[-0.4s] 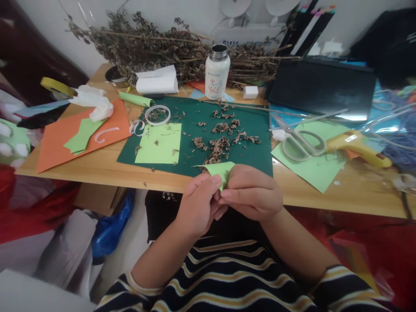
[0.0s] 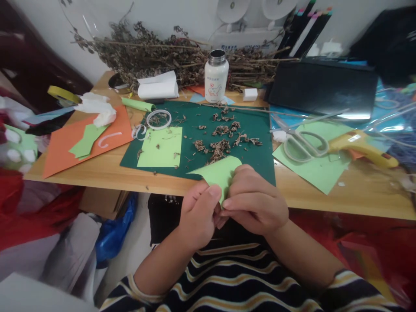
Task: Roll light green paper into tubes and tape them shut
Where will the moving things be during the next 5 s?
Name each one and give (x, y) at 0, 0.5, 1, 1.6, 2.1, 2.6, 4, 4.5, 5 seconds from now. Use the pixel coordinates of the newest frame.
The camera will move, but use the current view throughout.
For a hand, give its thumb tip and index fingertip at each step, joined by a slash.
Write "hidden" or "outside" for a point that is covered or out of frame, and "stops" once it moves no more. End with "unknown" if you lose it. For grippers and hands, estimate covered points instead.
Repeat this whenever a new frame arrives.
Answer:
curled light green paper sheet: (218, 172) (210, 174) (191, 163) (181, 167) (200, 162) (203, 166) (205, 158) (193, 152) (206, 154)
left hand: (220, 183)/(208, 212) (216, 187)/(209, 218) (210, 192)/(221, 211) (215, 185)/(212, 201) (210, 176)/(212, 202) (216, 177)/(212, 204) (216, 174)/(214, 198) (216, 170)/(211, 195) (216, 171)/(213, 198)
right hand: (223, 210)/(224, 209) (226, 213)/(223, 216) (229, 196)/(223, 197) (220, 190)/(222, 197) (223, 195)/(223, 203) (223, 194)/(229, 204) (226, 186)/(227, 194) (224, 180)/(223, 187) (230, 183)/(231, 193)

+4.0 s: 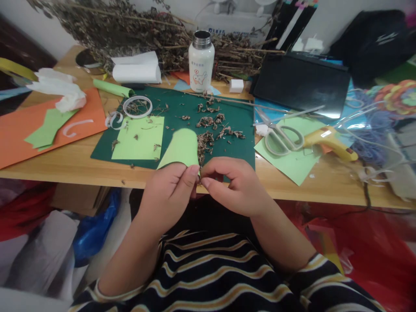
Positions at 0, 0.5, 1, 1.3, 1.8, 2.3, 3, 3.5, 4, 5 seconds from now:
curled light green paper sheet: (182, 150) (168, 143) (183, 145) (195, 150) (197, 153) (200, 156) (199, 156) (199, 158) (202, 158) (199, 156)
left hand: (193, 167)/(191, 193) (192, 163)/(187, 190) (193, 164)/(190, 192) (193, 166)/(190, 193) (196, 164)/(193, 188) (201, 168)/(194, 195) (197, 168)/(191, 193) (203, 168)/(191, 199) (198, 170)/(190, 198) (195, 166)/(189, 194)
right hand: (204, 180)/(204, 188) (202, 173)/(201, 181) (208, 176)/(208, 187) (208, 182)/(209, 189) (203, 181)/(209, 186) (202, 192)/(217, 193) (208, 184)/(213, 196) (204, 191)/(222, 196) (212, 187)/(221, 200) (202, 185)/(215, 194)

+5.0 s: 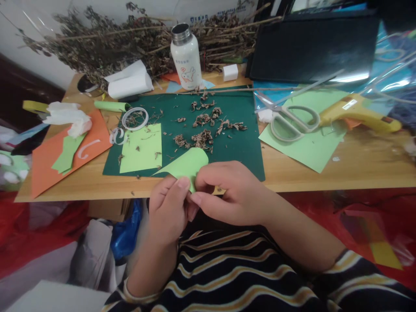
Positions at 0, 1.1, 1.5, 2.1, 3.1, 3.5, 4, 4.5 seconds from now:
curled light green paper sheet: (188, 164) (179, 166) (178, 167) (175, 169) (172, 166) (171, 165) (177, 171) (183, 190)
left hand: (186, 175)/(184, 204) (179, 177)/(182, 203) (176, 178)/(178, 206) (178, 179)/(179, 205) (175, 178)/(173, 204) (177, 177)/(176, 204) (174, 176)/(176, 205) (179, 204)/(160, 230)
right hand: (193, 195)/(209, 203) (191, 193)/(199, 205) (190, 193)/(192, 206) (186, 196)/(199, 204) (189, 192)/(194, 203) (193, 191)/(194, 200) (189, 197)/(195, 203) (181, 218)/(153, 173)

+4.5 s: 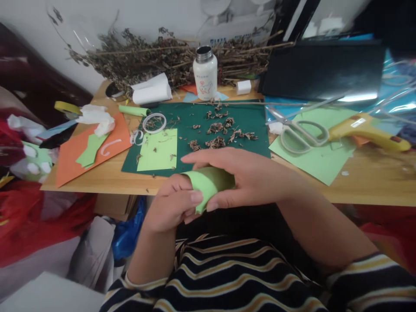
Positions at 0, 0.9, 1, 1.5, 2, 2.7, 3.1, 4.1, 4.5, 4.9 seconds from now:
curled light green paper sheet: (208, 184) (219, 206) (221, 196) (210, 210) (211, 232) (215, 250) (220, 258) (211, 252) (206, 253) (198, 260)
left hand: (209, 193)/(187, 217) (196, 192)/(200, 194) (196, 189)/(201, 193) (196, 186)/(199, 191) (197, 191)/(198, 209) (202, 199)/(201, 214) (211, 206)/(209, 218) (206, 207)/(202, 218) (205, 205)/(198, 220) (212, 213)/(202, 225)
right hand: (205, 208)/(183, 168) (212, 203)/(217, 155) (211, 197)/(224, 147) (210, 189)/(206, 187) (205, 190)/(203, 197) (208, 197)/(205, 201) (215, 203)/(213, 207) (212, 202)/(209, 206) (211, 205)/(205, 208) (213, 205)/(220, 213)

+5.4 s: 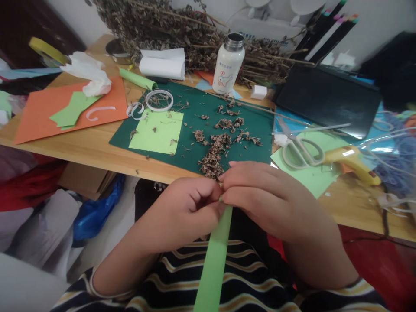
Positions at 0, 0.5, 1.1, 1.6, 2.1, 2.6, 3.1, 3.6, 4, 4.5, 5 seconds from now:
curled light green paper sheet: (214, 257) (213, 255) (217, 248) (209, 240) (206, 240) (214, 233) (220, 234) (227, 223) (225, 219) (225, 216) (226, 212)
left hand: (223, 204)/(212, 219) (222, 202)/(219, 211) (213, 194)/(212, 205) (214, 191)/(208, 206) (211, 192)/(204, 208) (212, 191)/(207, 206) (214, 195)/(208, 210) (216, 192)/(212, 206) (212, 190)/(212, 201) (212, 188)/(215, 198) (217, 198)/(223, 195)
right hand: (233, 199)/(224, 203) (228, 194)/(227, 202) (219, 183)/(216, 190) (217, 190)/(213, 189) (216, 195)/(216, 195) (219, 194)/(217, 190) (223, 200)/(219, 195) (229, 191)/(225, 195) (223, 192)/(221, 188) (227, 188)/(224, 188) (226, 182)/(224, 188)

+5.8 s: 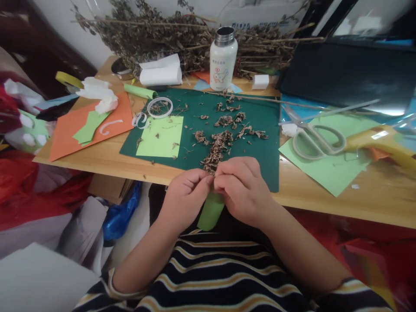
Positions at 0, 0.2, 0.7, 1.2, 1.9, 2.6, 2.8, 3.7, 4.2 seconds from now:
curled light green paper sheet: (211, 210) (214, 202) (220, 204) (221, 205) (213, 187) (153, 105) (160, 117) (151, 114) (153, 119)
left hand: (210, 178)/(211, 191) (206, 174)/(209, 185) (208, 177)/(212, 184) (205, 174)/(204, 185) (192, 162)/(192, 172) (145, 161)/(149, 158) (148, 163)/(146, 160) (151, 161)/(155, 162) (151, 163)/(151, 163)
right hand: (218, 182)/(217, 189) (214, 180)/(215, 179) (217, 175)/(215, 180) (216, 181)/(215, 185) (222, 187)/(219, 195) (267, 145)/(260, 145) (262, 144)/(256, 144) (267, 107)/(282, 113) (256, 119)/(255, 118)

